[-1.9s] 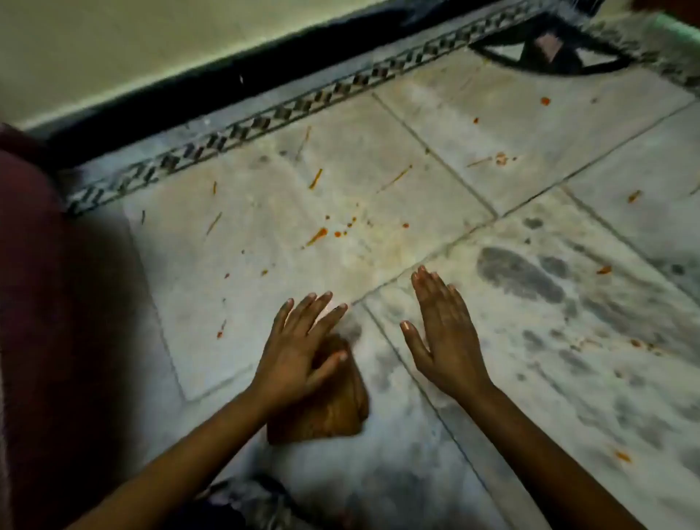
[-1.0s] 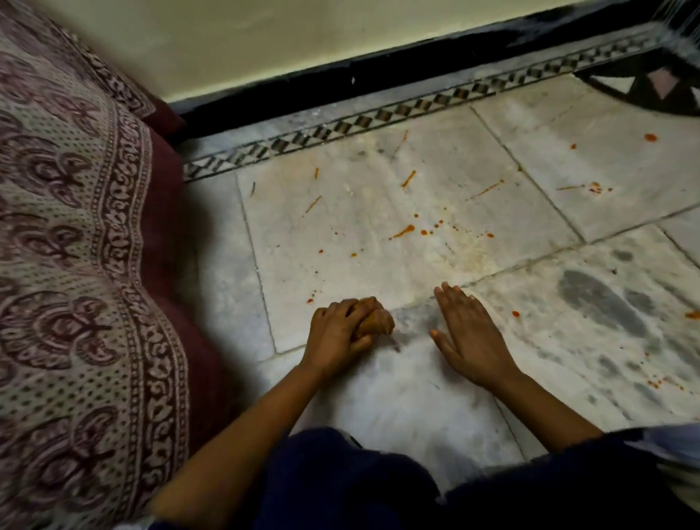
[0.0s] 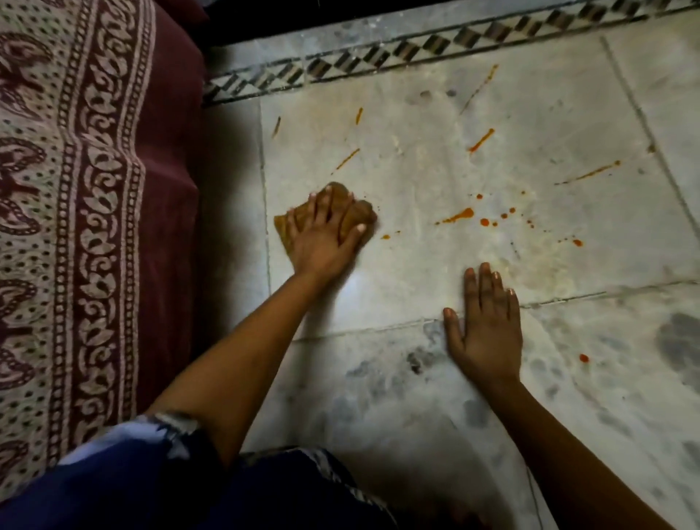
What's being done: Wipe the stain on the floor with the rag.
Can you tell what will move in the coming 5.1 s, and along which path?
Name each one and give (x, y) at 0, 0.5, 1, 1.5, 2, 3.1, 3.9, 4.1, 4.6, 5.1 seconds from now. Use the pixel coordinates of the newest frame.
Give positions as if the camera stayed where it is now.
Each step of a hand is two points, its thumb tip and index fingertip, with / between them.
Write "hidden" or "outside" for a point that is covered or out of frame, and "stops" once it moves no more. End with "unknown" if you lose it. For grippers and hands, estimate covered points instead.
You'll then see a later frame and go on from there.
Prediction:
brown rag: (325, 223) (350, 207) (361, 206) (349, 216) (288, 203) (357, 160) (324, 140) (367, 152) (389, 137) (450, 98)
left hand: (361, 226)/(346, 195) (385, 213)/(372, 185) (396, 213)/(386, 185) (381, 222)/(374, 190) (319, 203)/(306, 173) (389, 169)/(376, 138) (354, 146)/(341, 119) (393, 169)/(387, 139) (413, 152)/(401, 121) (480, 109)/(466, 85)
right hand: (448, 307)/(471, 269) (450, 308)/(473, 269) (449, 307)/(473, 270) (449, 307)/(472, 270) (419, 294)/(432, 254) (419, 294)/(433, 253) (452, 288)/(470, 250) stops

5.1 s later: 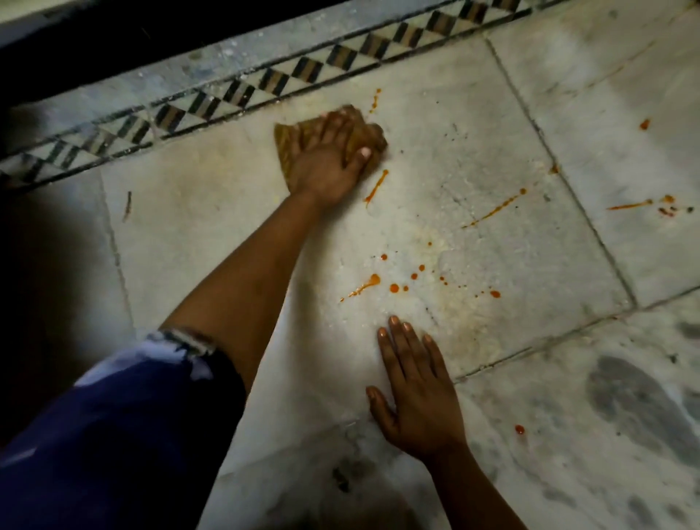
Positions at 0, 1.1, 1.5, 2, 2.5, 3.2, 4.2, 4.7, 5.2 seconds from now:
brown rag: (328, 146) (340, 205) (379, 113) (377, 91) (419, 112) (514, 137) (519, 211) (440, 203) (369, 180)
left hand: (368, 151)/(348, 119) (371, 228)/(368, 185) (416, 123)/(402, 89) (413, 92)/(393, 60) (453, 123)/(445, 85) (547, 158)/(548, 120) (549, 243)/(554, 210) (459, 232)/(467, 192) (405, 190)/(387, 163)
right hand: (371, 381)/(382, 326) (480, 307)/(539, 286) (477, 307)/(535, 281) (478, 307)/(534, 282) (477, 307)/(535, 283) (476, 307)/(531, 284) (475, 309)/(530, 284) (475, 309)/(534, 280) (476, 308)/(537, 280)

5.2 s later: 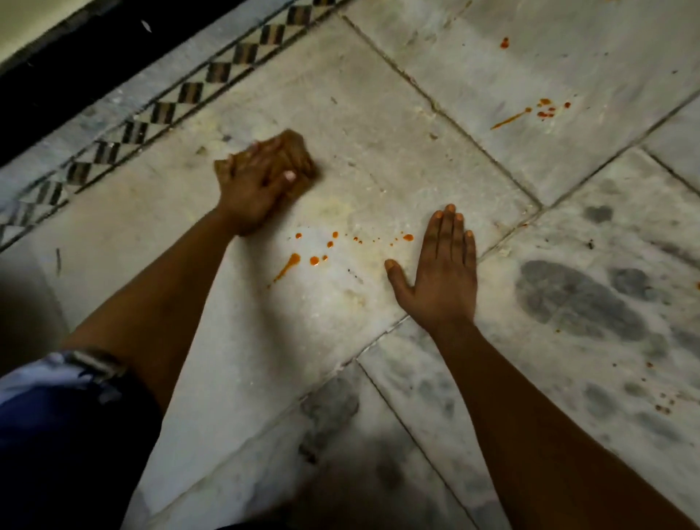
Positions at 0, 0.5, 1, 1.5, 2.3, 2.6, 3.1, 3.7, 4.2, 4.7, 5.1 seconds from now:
brown rag: (266, 170) (267, 213) (263, 228) (264, 216) (408, 247) (361, 182) (261, 227) (232, 230) (291, 277) (327, 177) (425, 154)
left hand: (296, 168)/(284, 152) (296, 195)/(266, 174) (303, 219)/(273, 190) (297, 206)/(266, 180) (433, 276)/(444, 234) (395, 193)/(383, 156) (294, 235)/(268, 202) (271, 232)/(240, 197) (313, 285)/(308, 247) (336, 129)/(342, 108) (459, 119)/(457, 101)
right hand: (391, 255)/(442, 212) (402, 272)/(453, 234) (403, 274)/(452, 236) (401, 276)/(451, 235) (458, 276)/(498, 230) (460, 273)/(500, 229) (450, 277)/(486, 234) (436, 276)/(472, 234) (444, 278)/(472, 223) (478, 214)/(496, 136) (550, 213)/(561, 174)

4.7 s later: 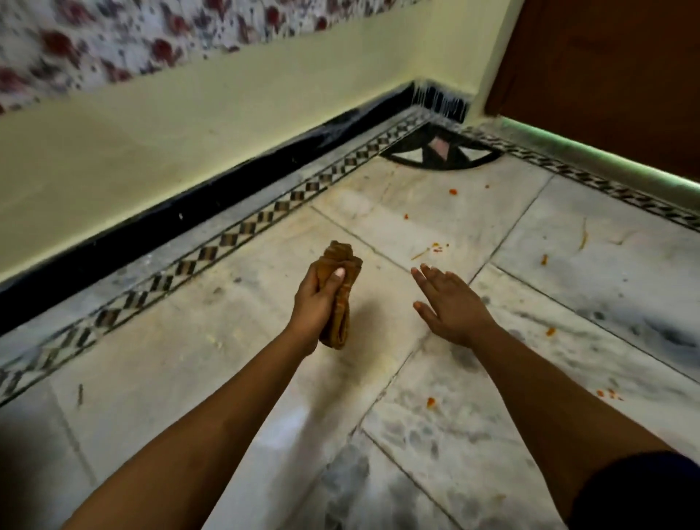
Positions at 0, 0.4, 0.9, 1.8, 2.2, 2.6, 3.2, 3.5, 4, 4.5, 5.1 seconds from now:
brown rag: (337, 291) (381, 276) (420, 247) (420, 244) (434, 249) (428, 236) (399, 234) (394, 210) (396, 207) (374, 211) (381, 212)
left hand: (341, 267)/(341, 258) (395, 258)/(391, 250) (433, 237)/(424, 222) (440, 253)/(438, 236) (453, 259)/(453, 241) (451, 241)/(446, 224) (419, 242)/(417, 225) (417, 211)/(410, 197) (419, 208)/(411, 195) (400, 211)/(391, 197) (401, 215)/(397, 202)
right hand: (416, 300)/(414, 264) (453, 299)/(453, 280) (469, 270)/(476, 250) (470, 269)/(481, 254) (470, 270)/(480, 254) (472, 266)/(481, 252) (433, 256)/(449, 240) (426, 258)/(450, 240) (423, 261)/(450, 239) (422, 260)/(446, 237) (404, 249)/(435, 225)

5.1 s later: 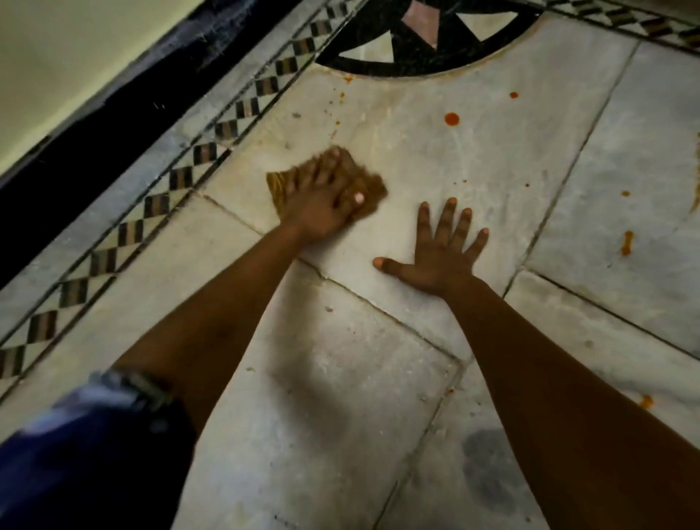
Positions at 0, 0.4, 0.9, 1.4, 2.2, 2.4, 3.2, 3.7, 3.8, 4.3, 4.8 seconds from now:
brown rag: (326, 189) (312, 142) (310, 130) (300, 149) (318, 148) (300, 105) (352, 117) (336, 129) (337, 126) (380, 170) (418, 175)
left hand: (361, 194)/(354, 162) (349, 141)/(336, 115) (349, 130)/(336, 104) (337, 149)/(328, 120) (350, 160)/(348, 126) (336, 102)/(322, 77) (378, 123)/(382, 89) (364, 138)/(361, 103) (371, 129)/(363, 99) (417, 169)/(408, 137) (455, 186)/(448, 154)
right hand: (373, 261)/(425, 200) (374, 260)/(426, 201) (376, 258)/(427, 200) (372, 254)/(425, 201) (356, 222)/(390, 160) (358, 222)/(391, 160) (357, 221)/(390, 160) (358, 221)/(392, 159) (357, 224)/(391, 162) (495, 233)/(513, 200) (510, 230)/(527, 201)

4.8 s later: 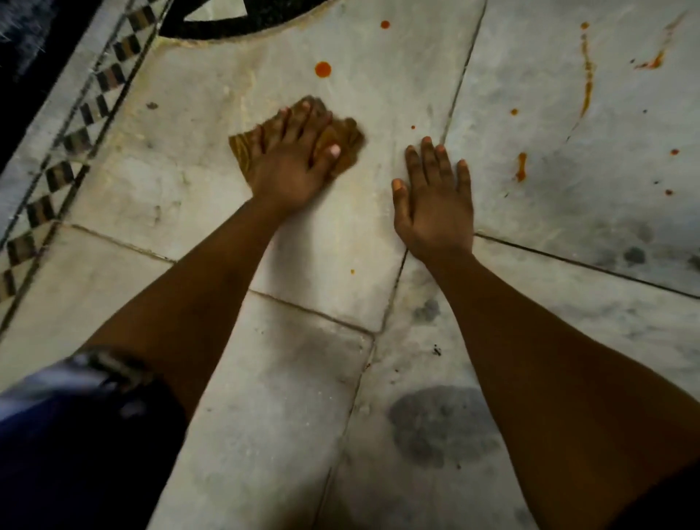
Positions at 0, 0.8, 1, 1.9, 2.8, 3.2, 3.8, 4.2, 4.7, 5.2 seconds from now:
brown rag: (296, 143) (287, 233) (323, 219) (371, 92) (320, 42) (364, 59) (361, 39) (390, 101) (332, 48) (331, 198)
left hand: (336, 147)/(324, 111) (332, 240)/(317, 203) (370, 229)/(355, 190) (416, 102)/(403, 65) (357, 31)/(337, 2) (393, 65)/(396, 29) (406, 42)/(392, 8) (426, 133)/(431, 94) (375, 60)/(355, 20) (357, 182)/(348, 138)
right hand: (400, 182)/(415, 144) (416, 209)/(433, 163) (415, 209)/(432, 163) (419, 209)/(443, 163) (417, 209)/(443, 163) (416, 211)/(441, 165) (416, 209)/(440, 164) (415, 211)/(441, 164) (417, 211)/(441, 164) (415, 206)/(441, 157)

